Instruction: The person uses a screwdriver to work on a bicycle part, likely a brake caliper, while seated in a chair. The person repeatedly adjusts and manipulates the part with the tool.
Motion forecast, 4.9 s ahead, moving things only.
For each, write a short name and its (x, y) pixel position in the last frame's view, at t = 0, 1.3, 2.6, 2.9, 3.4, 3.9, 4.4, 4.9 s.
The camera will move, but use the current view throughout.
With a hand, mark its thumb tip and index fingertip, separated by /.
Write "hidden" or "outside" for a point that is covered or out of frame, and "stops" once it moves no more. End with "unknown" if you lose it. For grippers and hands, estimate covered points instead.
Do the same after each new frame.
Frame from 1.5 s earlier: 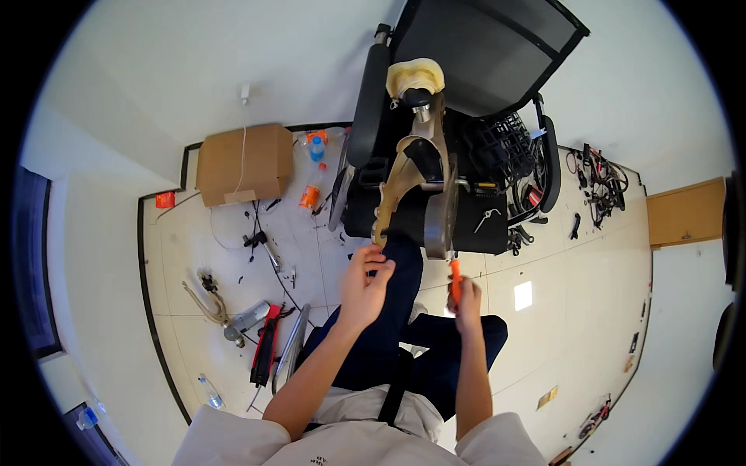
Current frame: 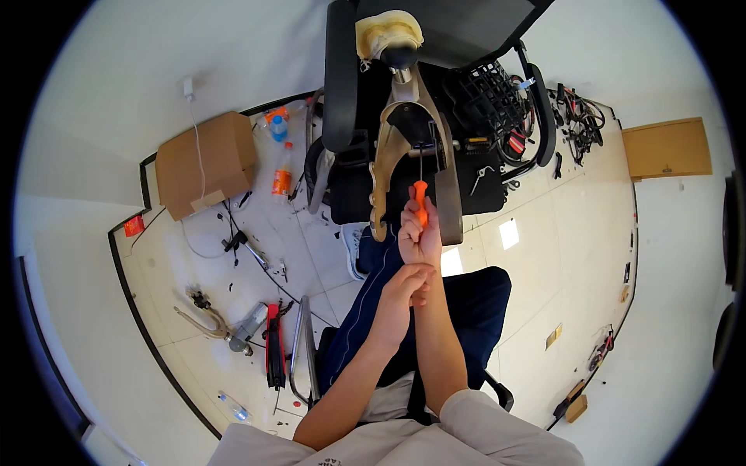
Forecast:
orange-handled screwdriver: (421, 191) (418, 196) (412, 187) (410, 187) (416, 180) (419, 173) (416, 173) (351, 204)
left hand: (418, 271)/(433, 270) (419, 237)/(416, 229) (422, 231)/(410, 209) (417, 218)/(416, 218) (400, 186)/(410, 185) (421, 185)/(415, 189) (407, 175)/(420, 188) (368, 185)/(382, 180)
right hand: (429, 201)/(415, 192) (420, 193)/(404, 190) (427, 207)/(415, 202) (426, 199)/(408, 192) (441, 209)/(426, 199) (452, 214)/(435, 205) (452, 212)/(434, 202) (502, 314)/(507, 297)

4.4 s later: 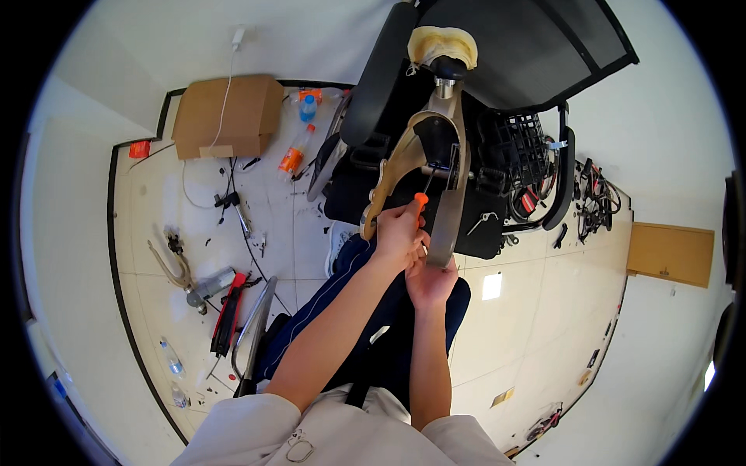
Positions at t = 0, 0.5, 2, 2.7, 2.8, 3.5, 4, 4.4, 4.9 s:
orange-handled screwdriver: (421, 200) (362, 223) (474, 189) (463, 188) (461, 191) (461, 186) stops
left hand: (413, 199)/(422, 217) (372, 197)/(387, 197) (476, 200)/(462, 207) (467, 197)/(451, 197) (467, 198)/(450, 196) (465, 194)/(448, 197) (453, 201)/(442, 189) stops
right hand: (446, 250)/(431, 235) (463, 365)/(473, 350) (468, 375)/(480, 367) (464, 375)/(474, 365) stops

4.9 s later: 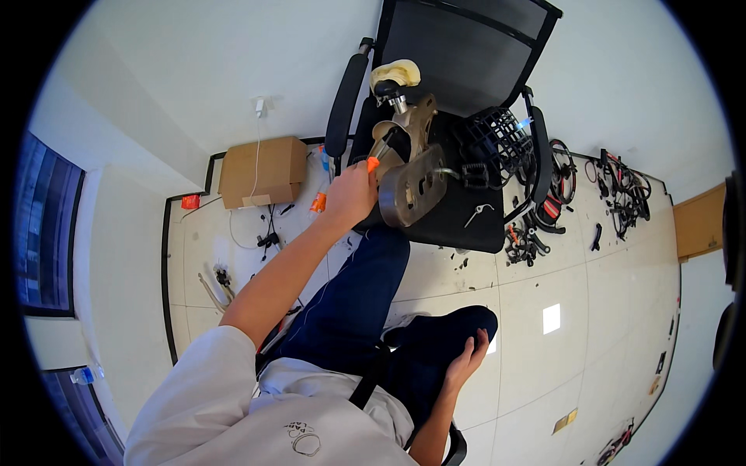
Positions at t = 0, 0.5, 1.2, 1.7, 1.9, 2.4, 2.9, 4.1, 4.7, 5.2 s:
left hand: (373, 175)/(365, 172) (373, 174)/(367, 173) (380, 165)/(383, 175) (380, 170)/(382, 182) (379, 169)/(383, 181) (379, 169)/(383, 177) (378, 168)/(384, 178) (375, 158)/(382, 169) (371, 169)/(364, 157) (371, 163)/(352, 144)

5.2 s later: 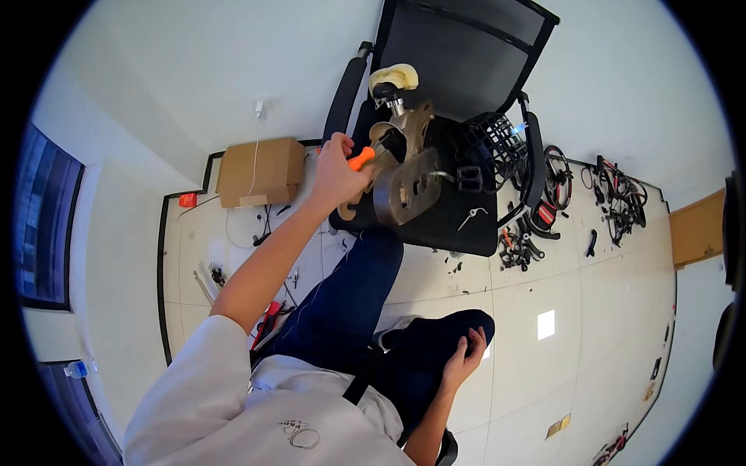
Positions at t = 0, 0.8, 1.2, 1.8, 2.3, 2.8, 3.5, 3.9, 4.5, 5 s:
left hand: (367, 167)/(349, 147) (348, 162)/(351, 179) (344, 179)/(363, 194) (356, 178)/(367, 189) (344, 166)/(359, 173) (362, 167)/(359, 169) (361, 162)/(361, 163) (366, 169)/(367, 177) (411, 199)/(411, 192) (451, 260)/(444, 263)
right hand: (463, 341)/(469, 333) (462, 342)/(469, 333) (463, 341)/(467, 334) (460, 338)/(462, 331) (454, 335)/(453, 331) (451, 334)/(450, 330) (450, 336)/(446, 331) (444, 335)/(445, 330) (441, 324)/(444, 320) (464, 350)/(471, 344)

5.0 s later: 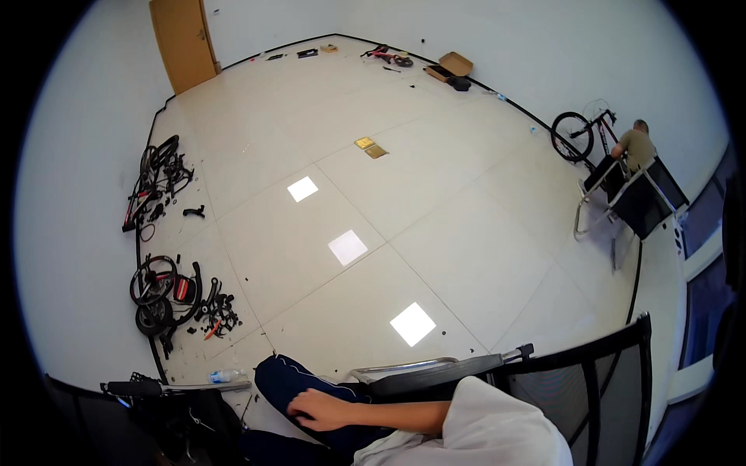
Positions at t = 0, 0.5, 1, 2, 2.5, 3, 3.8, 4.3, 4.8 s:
orange-handled screwdriver: hidden (267, 436) (286, 461) outside outside outside outside outside (248, 453)
left hand: (243, 448)/(249, 448) (268, 438)/(276, 438) (291, 463)/(294, 459) outside outside outside outside outside outside
right hand: (302, 419)/(294, 414) (378, 436)/(391, 420) (374, 430)/(372, 417) outside outside outside outside outside/(265, 465) (267, 458)/(259, 457)

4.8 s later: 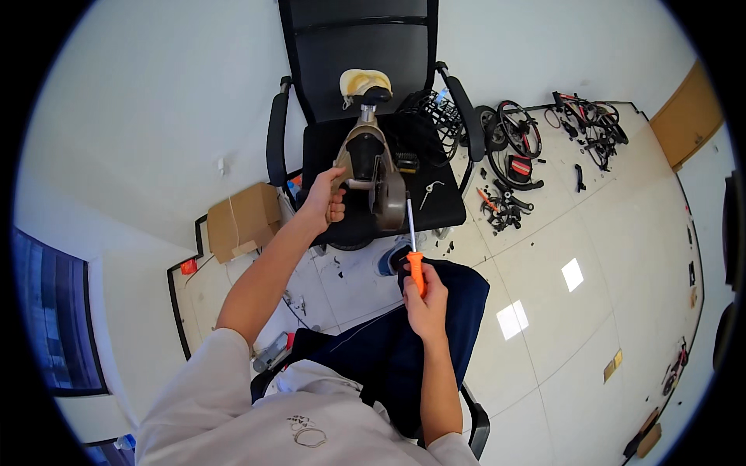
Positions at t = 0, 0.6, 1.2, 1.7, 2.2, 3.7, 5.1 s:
orange-handled screwdriver: (415, 256) (368, 225) (370, 218) (367, 219) (366, 220) (370, 221) (335, 237)
bronze bicycle frame with saddle and chain guard: (371, 161) (373, 169) (360, 168) (360, 168) (359, 169) (367, 170) (344, 194)
left hand: (341, 168)/(342, 191) (356, 188)/(357, 206) (344, 191)/(350, 208) unknown
right hand: (408, 279)/(407, 268) (364, 237)/(373, 232) (367, 227)/(374, 223) (364, 228)/(371, 224) (363, 230)/(370, 225) (362, 232)/(376, 223) (334, 247)/(341, 237)

